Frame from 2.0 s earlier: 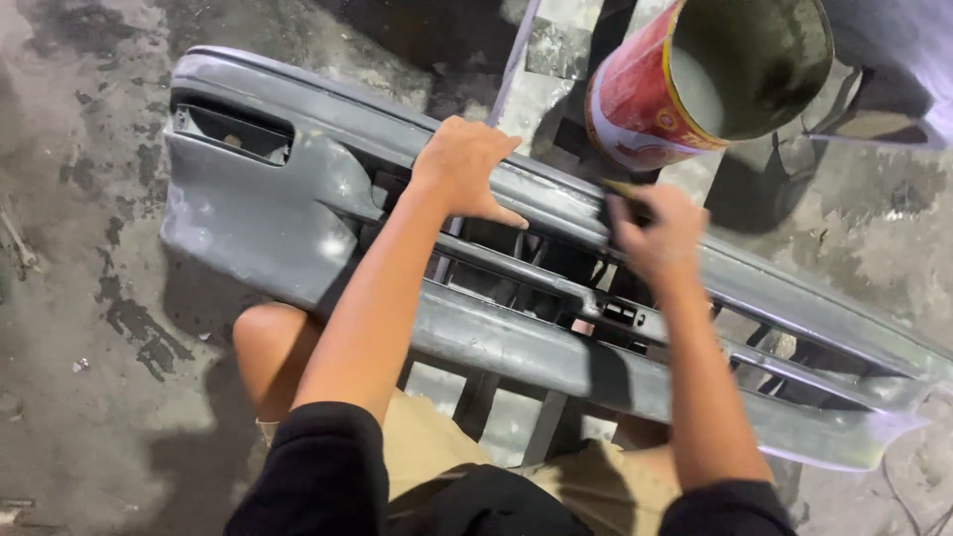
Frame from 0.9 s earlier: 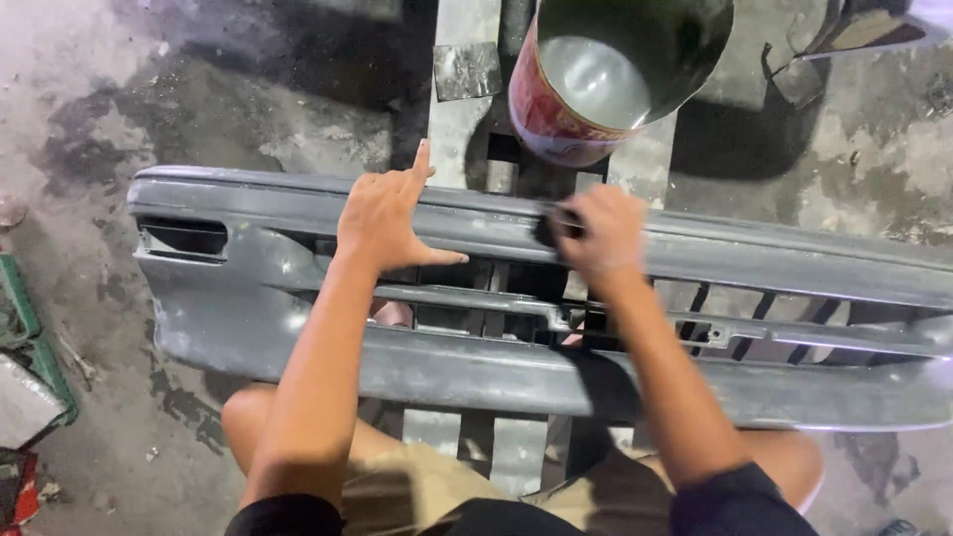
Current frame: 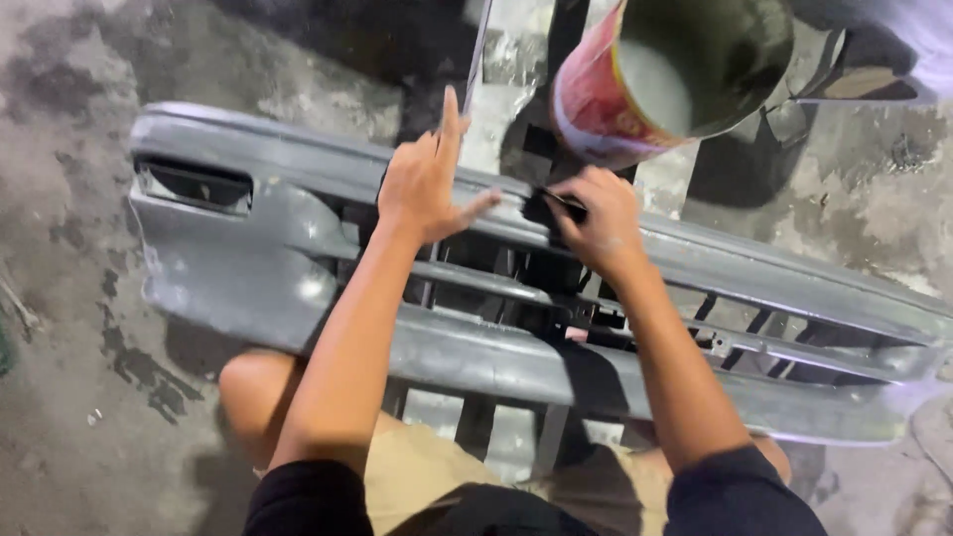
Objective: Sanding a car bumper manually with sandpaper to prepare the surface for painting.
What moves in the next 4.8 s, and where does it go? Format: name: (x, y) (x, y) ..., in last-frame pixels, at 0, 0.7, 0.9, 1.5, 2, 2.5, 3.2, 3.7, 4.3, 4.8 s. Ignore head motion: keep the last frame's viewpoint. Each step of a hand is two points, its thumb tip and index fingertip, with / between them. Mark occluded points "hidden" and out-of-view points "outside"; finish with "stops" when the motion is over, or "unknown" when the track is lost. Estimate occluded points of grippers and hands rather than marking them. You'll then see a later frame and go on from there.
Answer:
folded piece of sandpaper: (564, 204) (447, 183) (599, 210) (535, 199) (689, 217) (745, 226) (734, 231) (642, 228) (660, 204) (646, 211)
left hand: (502, 211)/(452, 98) (393, 141)/(333, 93) (399, 137)/(339, 90) (429, 130)/(399, 108) (435, 119)/(411, 111) (445, 119)/(417, 114) (445, 121)/(418, 123) (450, 124)/(419, 130) (438, 121)/(418, 130) (454, 121)/(431, 132)
right hand: (552, 201)/(559, 195) (467, 216)/(450, 168) (601, 240)/(598, 202) (533, 208)/(542, 192) (678, 216)/(678, 222) (733, 229)/(745, 243) (703, 214)/(730, 239) (641, 210)/(659, 225) (634, 193)/(642, 221) (621, 194)/(642, 217)

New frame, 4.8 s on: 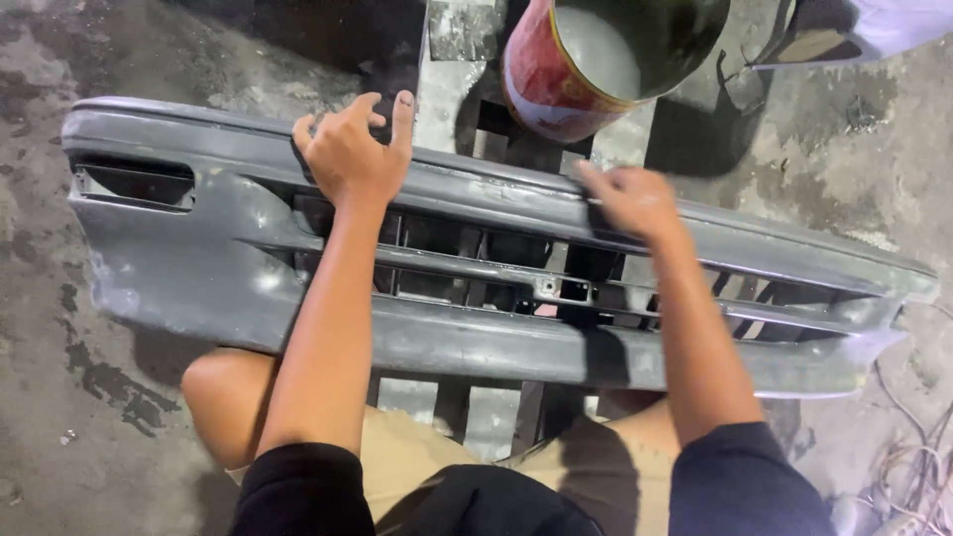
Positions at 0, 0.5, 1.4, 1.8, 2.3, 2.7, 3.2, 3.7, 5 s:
folded piece of sandpaper: (608, 180) (486, 172) (420, 167) (747, 203) (415, 164) (672, 198) (482, 169) (687, 190) (597, 185)
left hand: (401, 95)/(380, 108) (378, 95)/(363, 101) (357, 111)/(364, 135) (372, 111)/(371, 119) (363, 116)/(361, 97) (379, 130)/(376, 116) (382, 119)/(383, 104) (360, 109)/(363, 85) (396, 110)/(383, 102)
right hand: (581, 163)/(606, 186) (470, 158)/(496, 188) (406, 166)/(445, 183) (712, 190)/(718, 215) (399, 159)/(439, 171) (645, 188)/(658, 202) (465, 160)/(510, 187) (651, 178)/(659, 208) (605, 181)/(622, 198)

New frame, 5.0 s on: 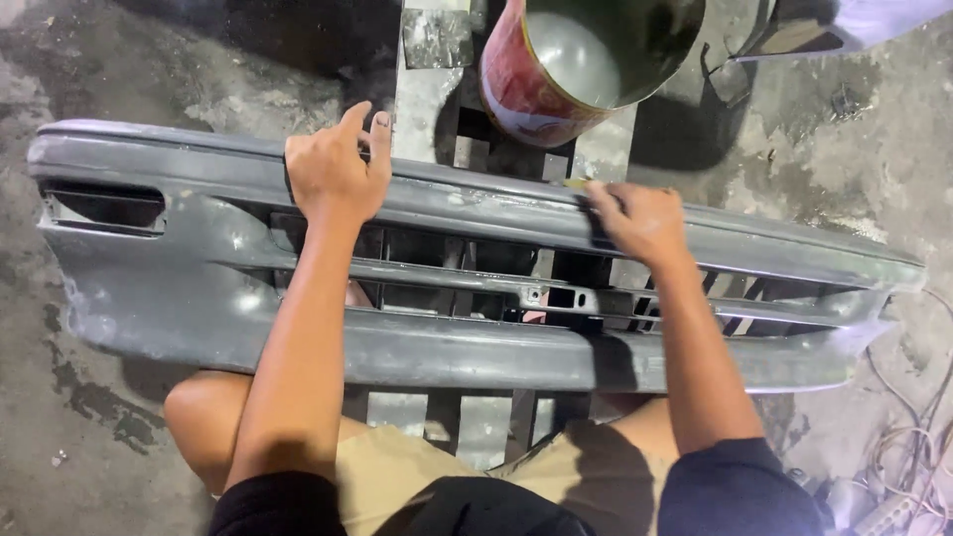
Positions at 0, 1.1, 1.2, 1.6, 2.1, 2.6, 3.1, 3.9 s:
folded piece of sandpaper: (587, 188) (552, 185) (493, 174) (540, 185) (598, 198) (595, 198) (591, 197) hidden
left hand: (378, 116)/(364, 107) (366, 108)/(321, 66) (364, 107)/(314, 65) (356, 110)/(292, 69) (375, 121)/(331, 81) (375, 126)/(310, 85) (375, 114)/(316, 77) (350, 115)/(279, 72)
right hand: (594, 183)/(611, 200) (551, 171)/(559, 192) (499, 161)/(516, 186) (358, 101)/(336, 112) (622, 153)/(583, 196) (373, 117)/(367, 138) (640, 162)/(596, 196) (330, 113)/(300, 76)

